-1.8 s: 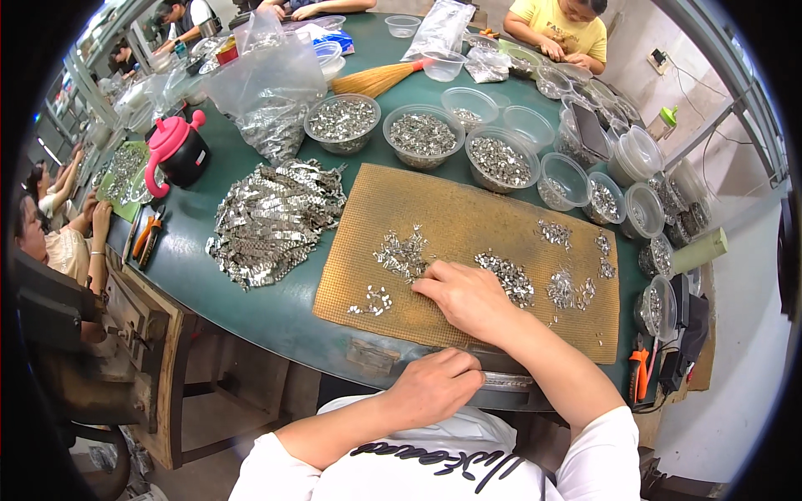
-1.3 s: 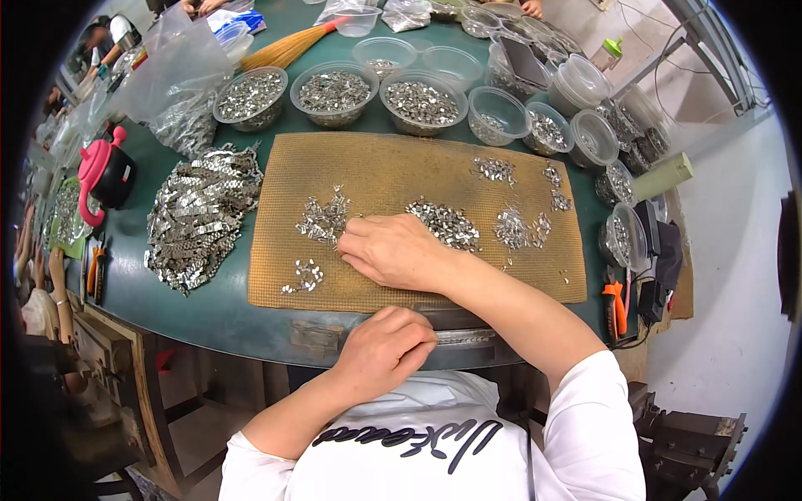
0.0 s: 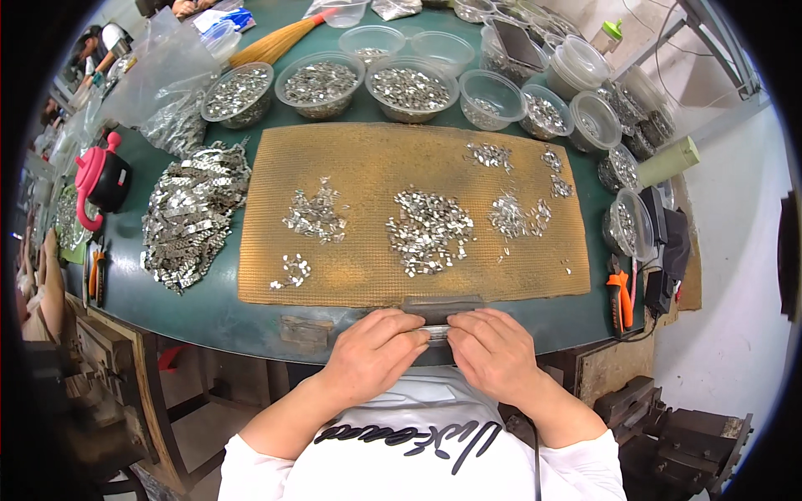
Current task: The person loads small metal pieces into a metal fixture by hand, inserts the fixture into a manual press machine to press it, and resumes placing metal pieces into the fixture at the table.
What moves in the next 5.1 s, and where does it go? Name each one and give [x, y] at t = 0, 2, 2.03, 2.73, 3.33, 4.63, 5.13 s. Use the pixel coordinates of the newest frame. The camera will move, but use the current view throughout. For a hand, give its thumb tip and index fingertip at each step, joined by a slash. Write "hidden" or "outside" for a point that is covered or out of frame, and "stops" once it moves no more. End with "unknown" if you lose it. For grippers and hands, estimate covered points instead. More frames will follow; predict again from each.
dark hinged metal fixture: [436, 334] [443, 334] [443, 334] [436, 334] [438, 334] [453, 339] [452, 335]
silver metal link band: [436, 332] [441, 331] [441, 331] [430, 332] [438, 331] [455, 335] [454, 332]
left hand: [423, 348]/[424, 336] [335, 263]/[333, 254] [337, 268]/[335, 258] [370, 310]/[370, 292] [424, 341]/[427, 333] [433, 351]/[436, 333] [429, 350]/[433, 333]
right hand: [454, 343]/[453, 334] [374, 222]/[373, 217] [383, 229]/[383, 222] [452, 340]/[450, 334] [457, 346]/[447, 330] [353, 242]/[356, 236] [440, 270]/[434, 261]

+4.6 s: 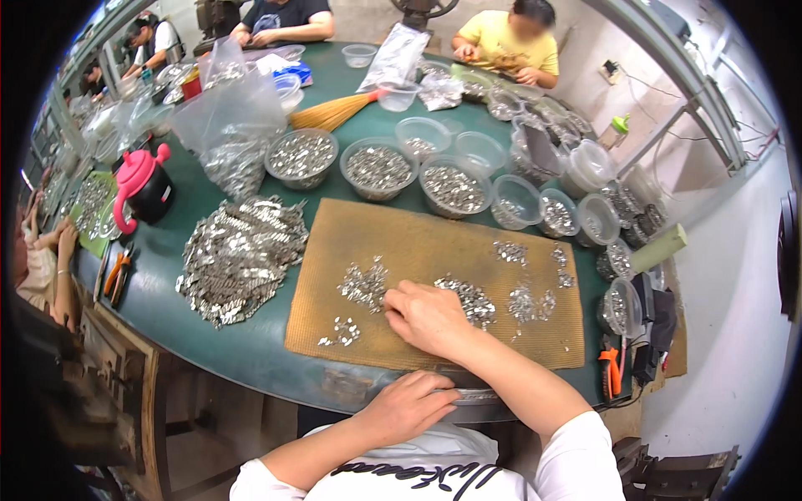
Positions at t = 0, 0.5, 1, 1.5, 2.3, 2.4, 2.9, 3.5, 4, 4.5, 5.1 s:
dark hinged metal fixture: [471, 400] [470, 397] [464, 395] [450, 398] [465, 396] [463, 395] [460, 400] [516, 418] [593, 482] [603, 476] [605, 475]
silver metal link band: [472, 397] [472, 394] [464, 393] [450, 397] [467, 394] [466, 393] [460, 398] [517, 416] [595, 481] [605, 477] [605, 478]
left hand: [451, 410]/[456, 395] [448, 409]/[453, 395] [445, 408]/[452, 393] [447, 406]/[453, 386] [446, 408]/[462, 394] [444, 407]/[459, 394] [421, 418]/[427, 389] [486, 412]/[499, 389] [594, 461]/[612, 452] [581, 482]/[589, 471] [573, 486]/[586, 477]
right hand: [390, 313]/[393, 309] [464, 344]/[460, 337] [474, 392]/[474, 384] [461, 396]/[462, 391] [491, 405]/[495, 377] [489, 412]/[495, 382] [489, 426]/[498, 379] [512, 454]/[539, 426] outside/[589, 500] [560, 480]/[610, 478] outside

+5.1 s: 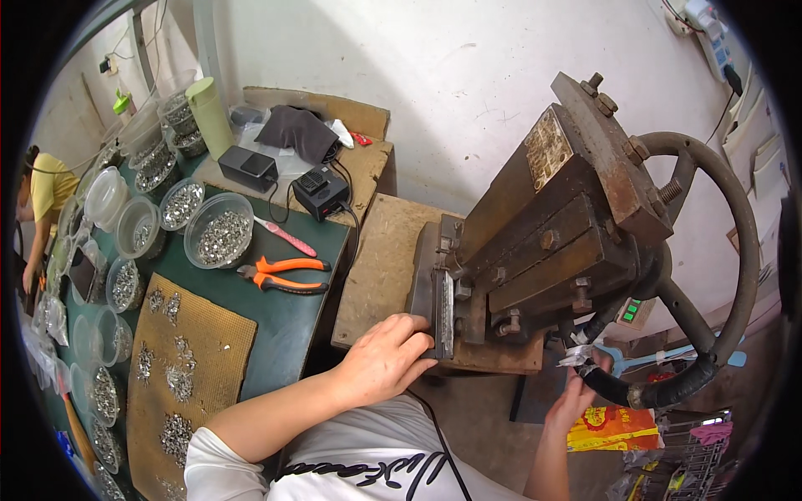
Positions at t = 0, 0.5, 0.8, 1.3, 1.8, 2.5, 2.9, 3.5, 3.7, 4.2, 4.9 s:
dark hinged metal fixture: [442, 313] [448, 312] [455, 303] [463, 295] [463, 293] [463, 290] [458, 290] [428, 294] [312, 364] [233, 492] [260, 443]
black press handwheel: [662, 271] [663, 269] [660, 266] [658, 266] [659, 270] [656, 271] [652, 266] [591, 392] [591, 392] hidden hidden
silver metal link band: [447, 313] [454, 312] [461, 304] hidden hidden hidden hidden [434, 289] hidden hidden hidden
left hand: [430, 364]/[426, 346] [435, 360]/[426, 345] [440, 337]/[434, 320] [454, 325]/[449, 293] [464, 323]/[455, 268] [464, 319]/[454, 267] [464, 323]/[452, 269] [422, 316]/[401, 304] [318, 381]/[304, 375] outside [273, 451]/[241, 443]
right hand: [580, 371]/[604, 356] [657, 371]/[663, 354] [715, 346]/[713, 327] [685, 373]/[693, 357] [738, 296]/[739, 279] [737, 296]/[735, 283] [682, 363]/[695, 349] [608, 349]/[627, 324] [352, 371]/[333, 360] [246, 431]/[234, 428] [268, 426]/[248, 422]

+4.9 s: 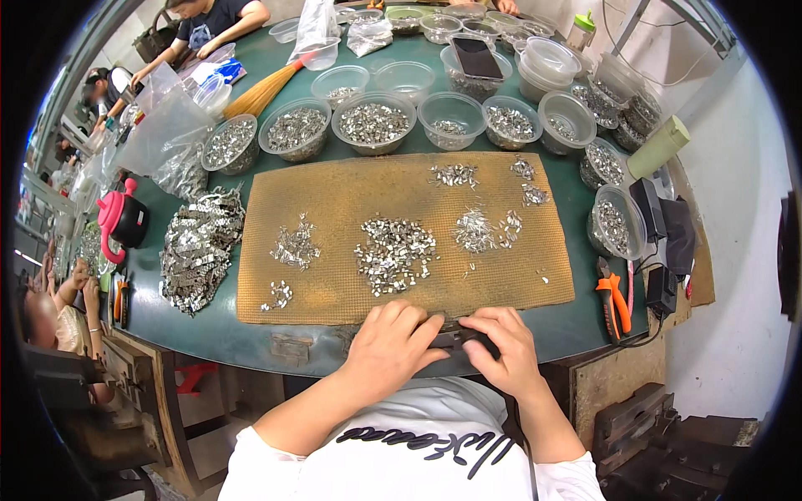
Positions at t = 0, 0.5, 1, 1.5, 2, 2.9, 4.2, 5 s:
dark hinged metal fixture: [445, 341] [416, 340] [419, 339] [416, 330] [400, 338] [411, 338] [409, 340] [418, 339]
left hand: [440, 356]/[439, 322] [381, 410]/[373, 371] [385, 356]/[381, 331] [294, 293]/[286, 280] [248, 280]/[243, 260] [383, 352]/[388, 337] [386, 353]/[390, 337] [391, 354]/[394, 336]
right hand: [470, 343]/[466, 322] [457, 356]/[461, 325] [460, 356]/[465, 324] [482, 341]/[482, 323] [472, 337]/[472, 323] [522, 257]/[522, 249] [517, 265]/[520, 262] [458, 345]/[454, 339]

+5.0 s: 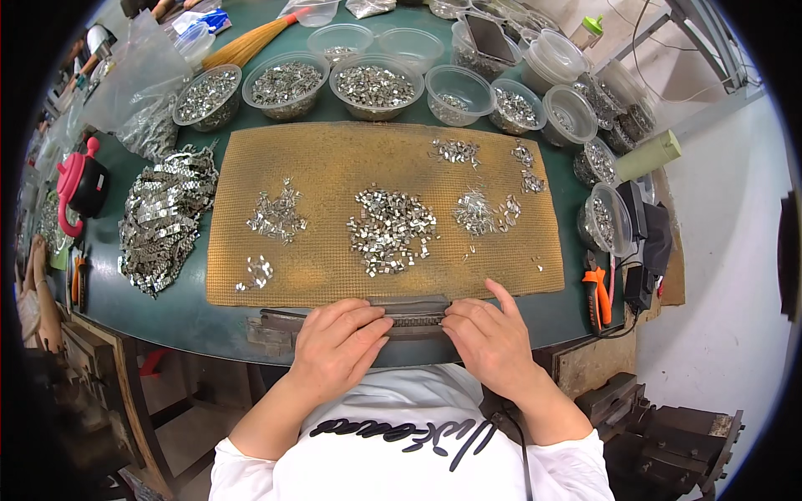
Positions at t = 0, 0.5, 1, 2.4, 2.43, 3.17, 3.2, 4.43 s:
dark hinged metal fixture: [407, 322] [408, 322] [391, 322] [407, 323] [407, 323] [408, 322] [406, 322] [399, 327]
left hand: [381, 339]/[387, 321] [375, 339]/[380, 322] [367, 337]/[374, 320] [511, 261]/[510, 254] [505, 262]/[505, 254] [406, 296]/[403, 292] [405, 296]/[402, 293] [389, 306]/[397, 298]
right hand: [451, 330]/[449, 324] [461, 323]/[465, 312] [535, 273]/[537, 267] [538, 277]/[544, 274] [538, 278]/[544, 274] [435, 331]/[437, 319] [433, 331]/[434, 318] [537, 273]/[540, 270]

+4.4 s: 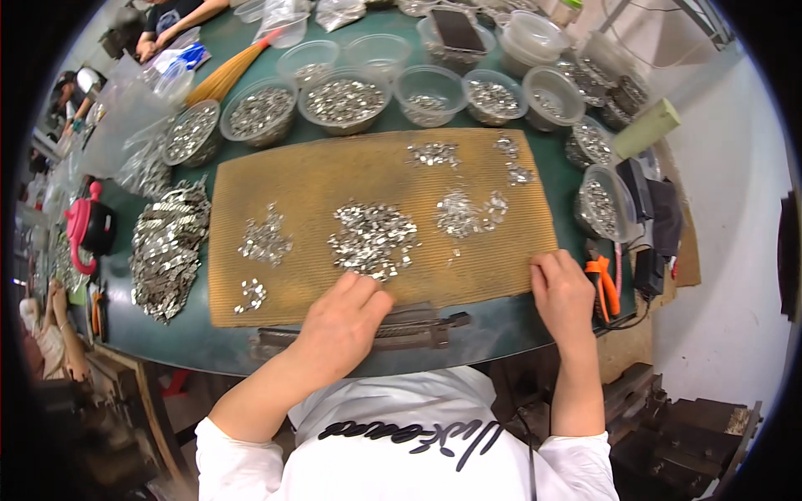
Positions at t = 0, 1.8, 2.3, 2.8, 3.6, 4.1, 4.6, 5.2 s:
dark hinged metal fixture: [391, 336] [377, 337] [381, 336] [377, 334] [292, 349] stops
right hand: [535, 268]/[537, 265] [441, 331]/[434, 321] [449, 327]/[446, 318] [441, 333]/[445, 319] [312, 308]/[276, 298] [328, 302]/[314, 293] [291, 290]/[295, 282] [298, 291]/[300, 286]

